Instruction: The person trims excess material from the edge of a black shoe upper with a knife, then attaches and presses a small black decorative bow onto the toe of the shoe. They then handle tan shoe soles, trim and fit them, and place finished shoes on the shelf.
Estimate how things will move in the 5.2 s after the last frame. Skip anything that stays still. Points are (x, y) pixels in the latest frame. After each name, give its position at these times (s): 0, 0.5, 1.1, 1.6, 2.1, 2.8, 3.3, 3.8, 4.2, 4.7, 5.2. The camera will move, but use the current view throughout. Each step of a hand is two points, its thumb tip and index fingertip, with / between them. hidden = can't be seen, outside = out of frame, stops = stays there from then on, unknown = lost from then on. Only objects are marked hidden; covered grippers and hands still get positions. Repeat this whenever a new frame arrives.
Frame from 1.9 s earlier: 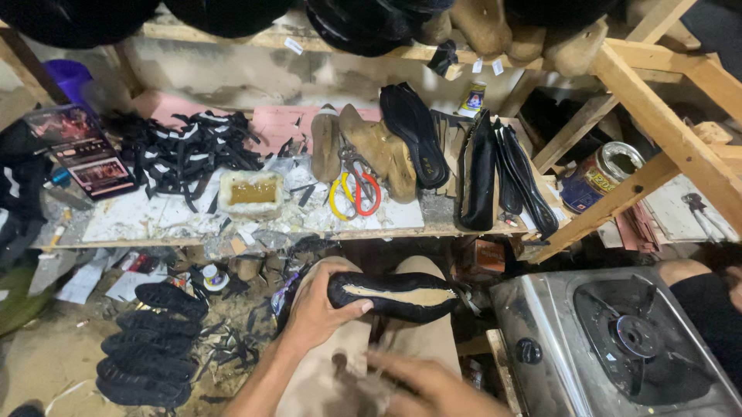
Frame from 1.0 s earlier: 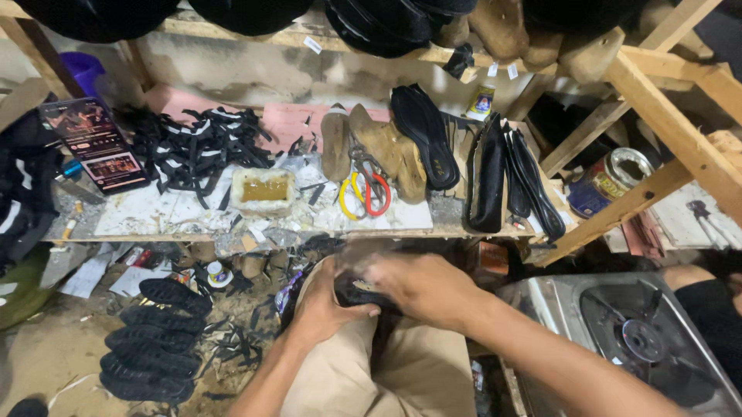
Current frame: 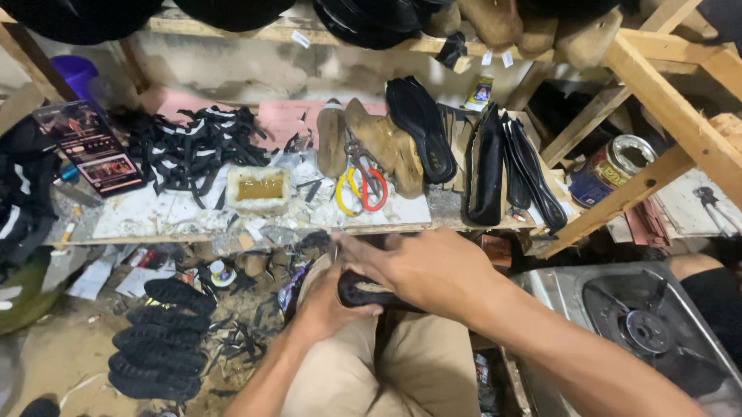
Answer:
black pointed shoe on a wooden last: (383, 294) (395, 283) (391, 286) (388, 285) (384, 318) (389, 308) (394, 325) (387, 332) (371, 325) (397, 324) (389, 324)
cobbler's hammer with black grip: (365, 257) (388, 291) (409, 310) (413, 286) (397, 408) stops
left hand: (375, 316)/(361, 280) (370, 308)/(349, 268) (369, 309)/(350, 267) (367, 309)/(348, 265) (369, 325)/(362, 273) (365, 251)/(346, 226) (345, 261)/(387, 249) (342, 273)/(382, 277) (343, 287)/(370, 279) (360, 280)/(400, 274) (346, 294)/(392, 288)
right hand: (372, 279)/(351, 246) (406, 286)/(401, 281) (408, 307)/(404, 308) (413, 290)/(408, 288) (398, 355)/(433, 291) (375, 366)/(419, 315) (392, 356)/(438, 297) (380, 358)/(406, 313) (404, 380)/(398, 342) outside/(411, 294) (391, 392)/(396, 288)

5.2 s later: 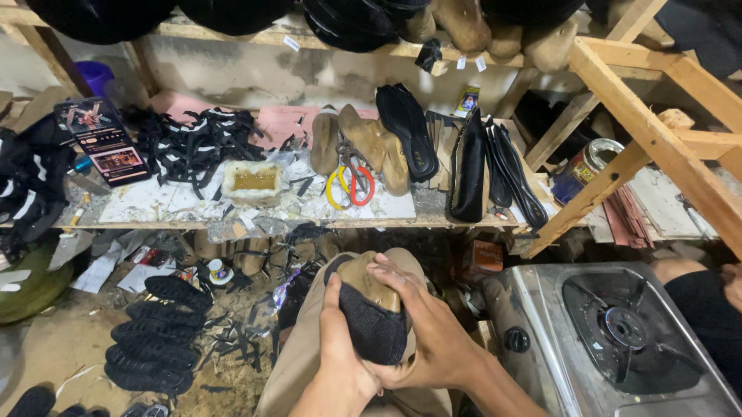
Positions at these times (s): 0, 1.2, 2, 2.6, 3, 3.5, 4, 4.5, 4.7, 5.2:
black pointed shoe on a wooden last: (371, 308) (352, 354) (333, 374) (327, 376) (331, 374) (336, 372) (323, 373) (300, 369) (325, 323) (376, 292)
cobbler's hammer with black grip: (378, 391) (378, 391) (378, 391) (378, 391) (380, 390) (382, 389) (383, 388) (382, 378) (410, 343) (546, 268)
left hand: (333, 282)/(378, 278) (377, 336)/(371, 302) (338, 311)/(356, 304) (337, 305)/(354, 294) (343, 298)/(357, 289) (351, 313)/(363, 284) (340, 358)/(356, 287) (309, 343)/(301, 307) (307, 298)/(290, 252) (354, 297)/(335, 264)
right hand: (369, 370)/(375, 269) (378, 309)/(360, 278) (364, 324)/(346, 301) (361, 325)/(350, 306) (356, 325)/(356, 299) (361, 331)/(360, 298) (375, 348)/(374, 335) (386, 392)/(374, 363) (406, 346)/(397, 322) (529, 305)/(539, 273)

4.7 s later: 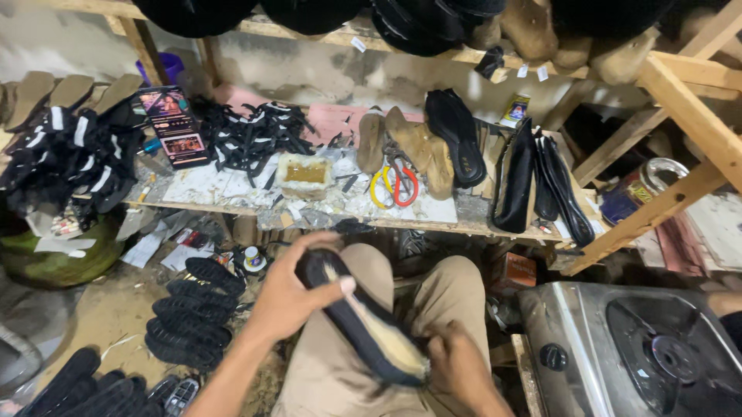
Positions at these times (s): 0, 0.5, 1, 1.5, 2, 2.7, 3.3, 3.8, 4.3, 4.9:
black pointed shoe on a wooden last: (362, 316) (409, 292) (407, 300) (404, 286) (407, 289) (401, 285) (398, 285) (389, 268) (418, 281) (387, 282)
cobbler's hammer with black grip: (438, 347) (590, 284) (411, 249) (423, 270) (436, 288) (694, 336) (422, 360) hidden hidden (344, 369)
left hand: (347, 289)/(333, 244) (388, 295)/(372, 261) (389, 312)/(373, 274) (389, 296)/(375, 258) (385, 295)/(372, 259) (390, 312)/(396, 265) (385, 311)/(396, 261) (352, 247)/(416, 275) (398, 259)/(396, 228) (332, 195)/(377, 201)
right hand: (434, 349)/(426, 325) (570, 321)/(582, 290) (416, 256)/(421, 217) (403, 281)/(411, 243) (425, 307)/(435, 272) (648, 359)/(618, 316) (417, 376)/(430, 358) (408, 368)/(411, 338) (461, 341)/(450, 303) (444, 313)/(407, 308)

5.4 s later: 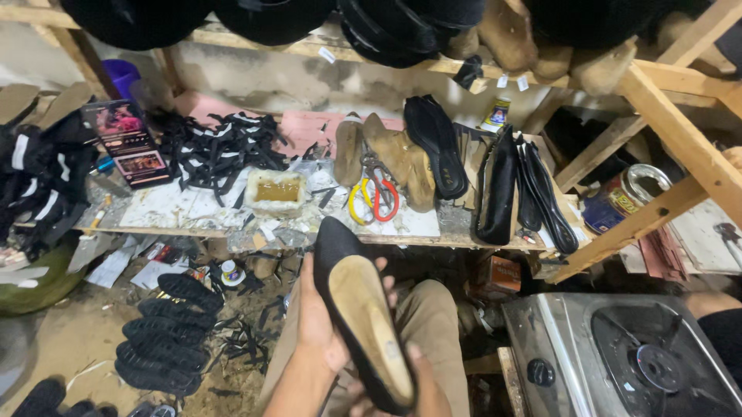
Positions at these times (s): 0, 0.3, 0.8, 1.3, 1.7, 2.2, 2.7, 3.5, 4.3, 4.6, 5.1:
black pointed shoe on a wooden last: (363, 315) (357, 315) (376, 331) (378, 311) (346, 310) (325, 340) (330, 335) (327, 325) (341, 355) (341, 355) (345, 360)
black ruffled bow strap: hidden hidden hidden hidden hidden hidden (181, 130) hidden (341, 320) (338, 324) (344, 327)
left hand: (306, 251)/(382, 259) (295, 265)/(347, 261) (332, 286)/(378, 280) (304, 266)/(357, 260) (298, 268)/(364, 267) (261, 254)/(251, 241) (209, 137)/(206, 139) (341, 295)/(340, 274) (326, 333)/(329, 323) (308, 327)/(318, 330) (310, 329)/(314, 336)
right hand: (404, 363)/(376, 343) (371, 410)/(396, 316) (358, 407)/(389, 291) (390, 390)/(416, 287) (373, 385)/(386, 315) (312, 377)/(310, 343) (349, 338)/(352, 321) (488, 288)/(481, 263) (370, 310)/(358, 313) (366, 315)/(365, 313) (378, 316)/(378, 313)

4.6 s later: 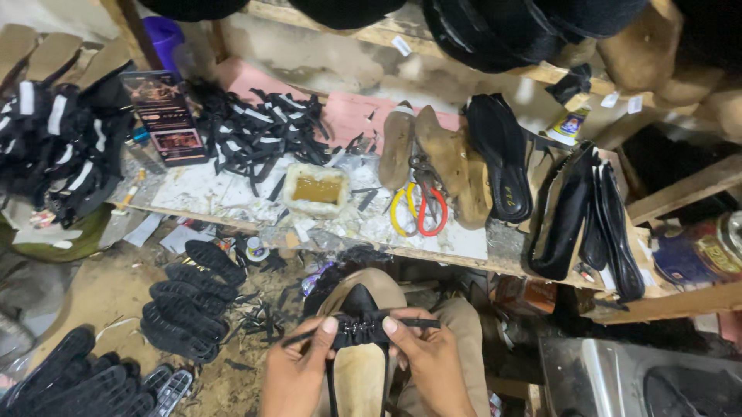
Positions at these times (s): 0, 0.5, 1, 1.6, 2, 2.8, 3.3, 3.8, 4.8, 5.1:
black pointed shoe on a wooden last: (359, 365) (364, 369) (362, 371) (370, 372) (374, 374) (378, 379) (388, 393) (403, 320) (404, 314) (402, 313)
cobbler's hammer with black grip: (334, 399) (334, 399) (334, 399) (334, 399) (334, 399) (334, 399) (334, 399) (334, 399) (473, 378) (470, 378)
black ruffled bow strap: (361, 329) (366, 333) (364, 342) (373, 346) (376, 348) (376, 359) (383, 409) (450, 331) (448, 323) (447, 320)
left hand: (330, 327)/(338, 330) (331, 330)/(334, 335) (326, 335)/(330, 335) (340, 338)/(343, 343) (345, 338)/(345, 340) (340, 343)/(345, 341) (364, 365)/(386, 354) (451, 367)/(447, 301) (448, 352)/(432, 304) (433, 355)/(432, 292)
right hand: (391, 326)/(389, 321) (404, 329)/(404, 325) (403, 331)/(398, 332) (416, 342)/(397, 338) (411, 342)/(393, 325) (414, 348)/(404, 323) (429, 391)/(396, 346) outside/(338, 414) (460, 379)/(471, 367) (451, 374)/(453, 363)

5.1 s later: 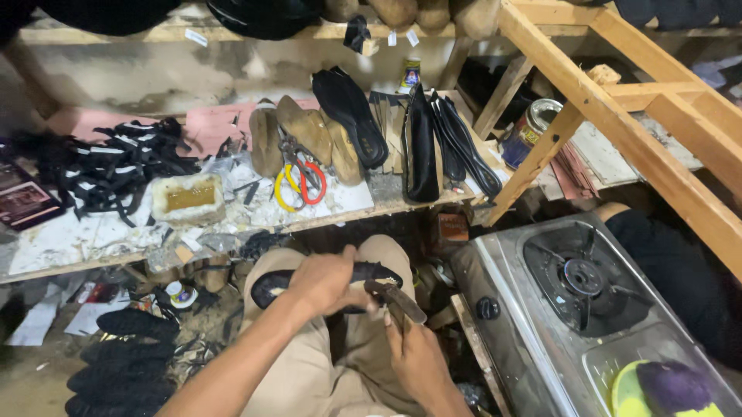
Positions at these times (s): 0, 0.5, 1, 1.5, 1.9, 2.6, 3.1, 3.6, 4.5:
black pointed shoe on a wooden last: (327, 287) (328, 287) (314, 270) (296, 305) (312, 312) (368, 330) (303, 265) (306, 261) (270, 265)
cobbler's hammer with black grip: (398, 313) (457, 349) (309, 383) (309, 383) (309, 383) (309, 383) (309, 383) hidden hidden
black ruffled bow strap: (371, 278) (373, 284) (330, 238) (279, 254) (299, 271) (315, 298) (329, 322) (349, 297) (255, 221)
left hand: (369, 312)/(350, 260) (343, 309)/(346, 266) (335, 285)/(326, 217) (234, 271)/(328, 261) (251, 252)/(313, 245) (303, 292)/(363, 296) (257, 239)/(312, 235) (251, 254)/(289, 240) (276, 244)/(233, 192)
right hand: (392, 323)/(394, 314) (462, 319)/(454, 312) (351, 377)/(340, 363) (357, 323)/(353, 303) (338, 330)/(331, 315) (402, 271)/(393, 255) (352, 336)/(354, 286) (366, 324)/(391, 260) (309, 179)/(314, 159)

